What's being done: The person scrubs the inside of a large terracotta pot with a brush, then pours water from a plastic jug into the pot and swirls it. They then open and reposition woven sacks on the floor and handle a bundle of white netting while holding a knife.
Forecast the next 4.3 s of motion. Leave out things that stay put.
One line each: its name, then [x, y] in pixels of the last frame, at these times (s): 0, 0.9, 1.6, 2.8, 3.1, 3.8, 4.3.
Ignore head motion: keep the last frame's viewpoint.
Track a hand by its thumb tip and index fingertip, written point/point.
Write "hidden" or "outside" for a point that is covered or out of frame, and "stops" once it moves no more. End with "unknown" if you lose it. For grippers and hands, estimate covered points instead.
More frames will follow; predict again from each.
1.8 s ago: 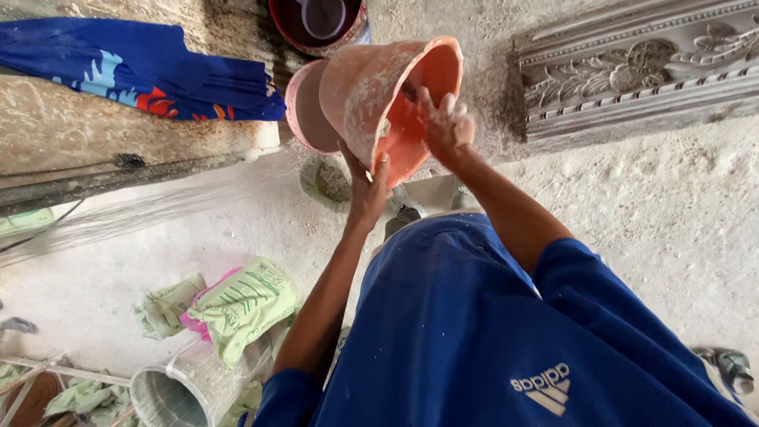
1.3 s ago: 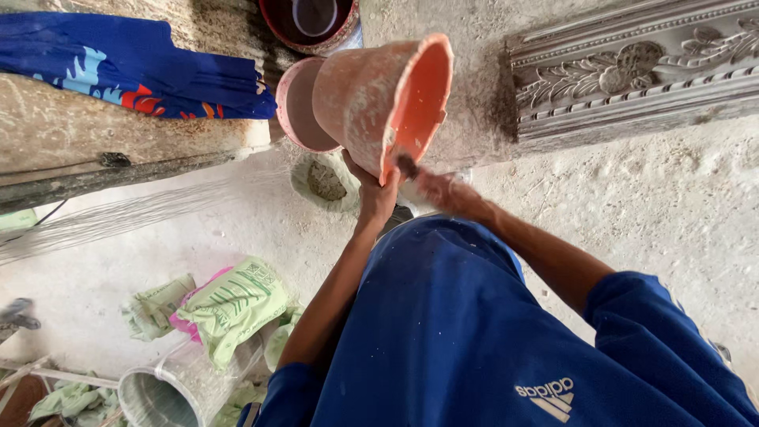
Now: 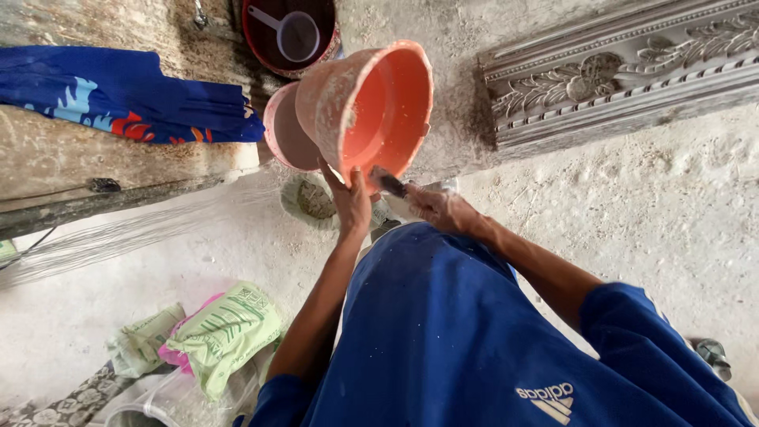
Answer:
orange plastic bucket: [365, 115] [342, 97] [342, 103] [317, 71] [315, 72] [359, 76] [371, 74]
metal putty knife: [398, 187] [374, 156] [373, 155] [441, 110] [428, 125] [421, 86] [407, 148]
left hand: [356, 168]/[320, 156] [364, 161]/[368, 148] [362, 162]/[376, 150] [353, 135]/[367, 121] [345, 135]/[366, 127] [353, 146]/[361, 147] [369, 147]/[380, 138]
right hand: [422, 193]/[416, 170] [395, 178]/[394, 159] [389, 168]/[389, 152] [436, 144]/[448, 128] [424, 159]/[434, 142] [423, 113]/[429, 105] [430, 152]/[428, 150]

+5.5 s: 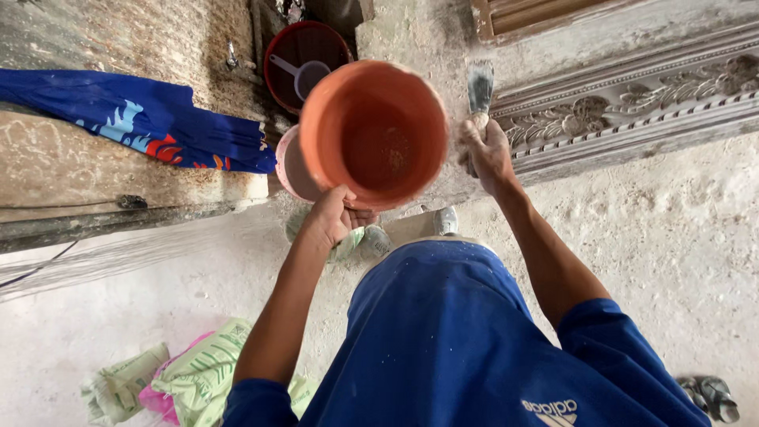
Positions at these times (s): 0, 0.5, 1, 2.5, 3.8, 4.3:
orange plastic bucket: [374, 135] [361, 129] [373, 130] [371, 150] [208, 215] [339, 122]
metal putty knife: [479, 104] [412, 143] [425, 144] [479, 163] [286, 193] [457, 96]
left hand: [352, 190]/[363, 194] [359, 185]/[363, 175] [351, 175]/[365, 178] [345, 197]/[358, 198] [235, 262]/[172, 272] [332, 181]/[324, 176]
right hand: [464, 126]/[464, 127] [426, 172]/[435, 175] [448, 163]/[448, 167] [468, 183]/[471, 194] [307, 216]/[312, 218] [470, 131]/[468, 118]

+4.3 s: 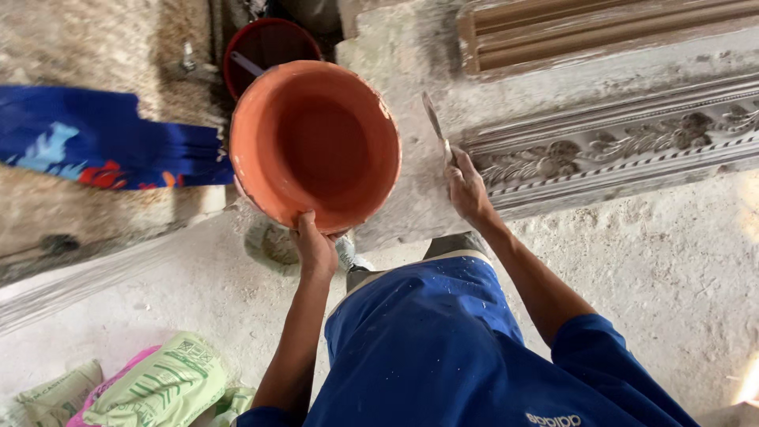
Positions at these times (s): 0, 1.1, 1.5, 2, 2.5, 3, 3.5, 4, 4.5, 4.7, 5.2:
orange plastic bucket: [315, 147] [343, 165] [378, 133] [417, 98] [417, 96] [414, 121] [422, 203] [424, 213] [431, 210] [431, 220] [421, 232]
metal putty knife: [440, 133] [539, 102] [554, 97] [554, 97] [554, 97] [554, 97] [554, 97] [554, 97] [554, 97] [554, 97] hidden
wide paintbrush with red-tipped handle: hidden hidden outside outside outside [483, 109] [411, 199] [398, 228] [391, 225] [413, 230] [450, 244]
left hand: [307, 211]/[296, 202] [371, 215]/[359, 208] [396, 180]/[377, 177] [426, 148]/[412, 146] [421, 149]/[424, 154] [395, 172]/[379, 162] [374, 227]/[366, 233] [375, 211]/[369, 203] [379, 220]/[377, 180] [393, 260]/[386, 216] [391, 284]/[376, 248]
right hand: [449, 167]/[447, 151] [572, 112]/[558, 103] outside outside outside [485, 122]/[480, 119] [407, 206]/[401, 188] [398, 224]/[396, 218] [384, 227]/[376, 213] [413, 220]/[406, 212] [429, 238]/[430, 233]

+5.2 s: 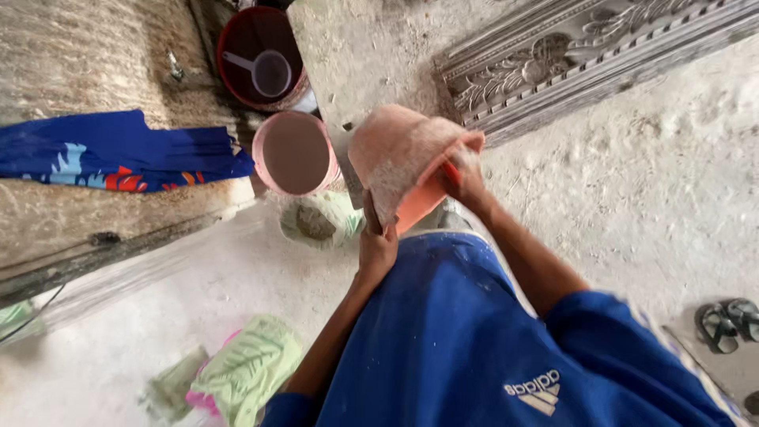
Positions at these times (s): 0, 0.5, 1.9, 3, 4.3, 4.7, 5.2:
orange plastic bucket: [409, 164] [409, 155] [374, 156] [371, 164] [364, 168] [364, 168] [366, 144]
wide paintbrush with red-tipped handle: [448, 172] [417, 218] [404, 216] [395, 206] [394, 157] [406, 167] [431, 160]
left hand: [391, 224]/[365, 189] [376, 207]/[355, 183] [351, 212]/[319, 176] [355, 220]/[323, 196] [353, 230]/[315, 209] [352, 229]/[316, 208] [349, 200]/[310, 175]
right hand: [427, 172]/[427, 166] [426, 216]/[423, 210] [414, 212]/[411, 207] [397, 190]/[394, 183] [383, 159]/[382, 155] [402, 163]/[401, 163] [431, 165]/[434, 162]

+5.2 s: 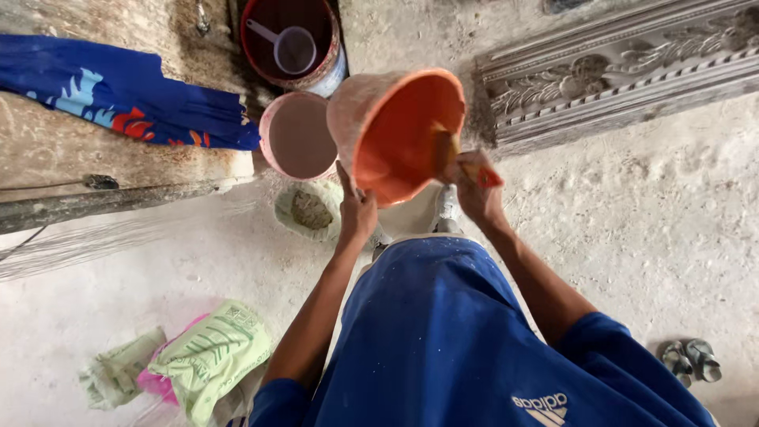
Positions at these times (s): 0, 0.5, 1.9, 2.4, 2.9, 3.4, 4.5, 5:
orange plastic bucket: [395, 136] [386, 150] [389, 150] [384, 158] [381, 164] [385, 148] [395, 114] [393, 77]
wide paintbrush with red-tipped handle: [457, 163] [405, 195] [427, 183] [402, 181] [423, 188] [449, 185] [532, 203] outside
left hand: [367, 190]/[332, 158] [371, 201]/[327, 168] [365, 198]/[328, 173] [369, 205]/[332, 185] [363, 205]/[322, 186] [353, 183]/[319, 165] [348, 138]/[358, 145] [365, 131]/[371, 124]
right hand: [455, 168]/[457, 166] [408, 198]/[398, 188] [423, 196]/[420, 188] [405, 178]/[393, 168] [421, 180]/[417, 181] [450, 187]/[444, 184] [542, 208]/[546, 199] outside

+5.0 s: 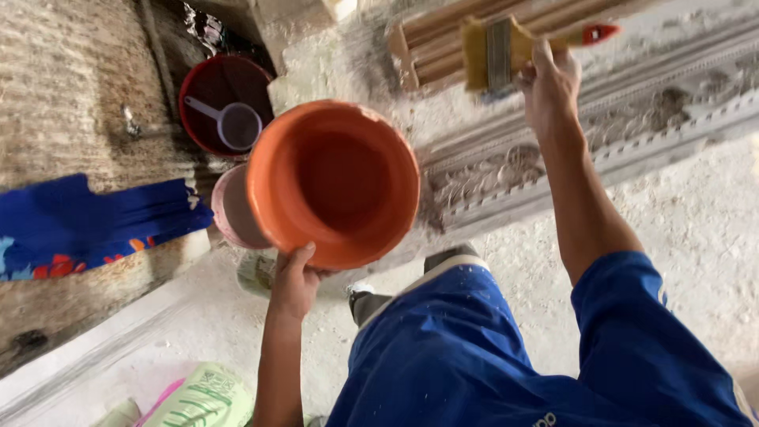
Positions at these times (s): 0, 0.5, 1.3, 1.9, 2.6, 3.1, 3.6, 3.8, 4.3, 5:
orange plastic bucket: [333, 185] [355, 200] [292, 210] [255, 288] [236, 301] [250, 290] [270, 280] [262, 263] [260, 234] [241, 196]
metal putty knife: [504, 90] [504, 90] [509, 93] [352, 197] [331, 224] hidden hidden hidden hidden hidden
wide paintbrush with red-tipped handle: [522, 49] outside outside hidden hidden hidden hidden hidden hidden hidden
lilac plastic water dipper: [238, 126] [238, 126] [238, 126] [238, 126] [238, 126] [238, 126] [258, 136] [257, 128] [250, 117] [225, 116]
left hand: [310, 246]/[317, 232] [349, 248]/[347, 236] [322, 262]/[309, 242] [306, 333]/[296, 314] [257, 348]/[263, 335] [257, 339]/[257, 330] [265, 315]/[263, 308] [259, 298]/[259, 290] [262, 268]/[260, 266] [246, 229]/[242, 227]
right hand: [537, 31]/[535, 34] outside [527, 100]/[517, 87] [380, 207]/[373, 190] [345, 218]/[343, 202] [241, 136]/[236, 129] [233, 110]/[227, 108] [258, 112]/[255, 101] [261, 138]/[268, 126] [227, 124]/[251, 114]

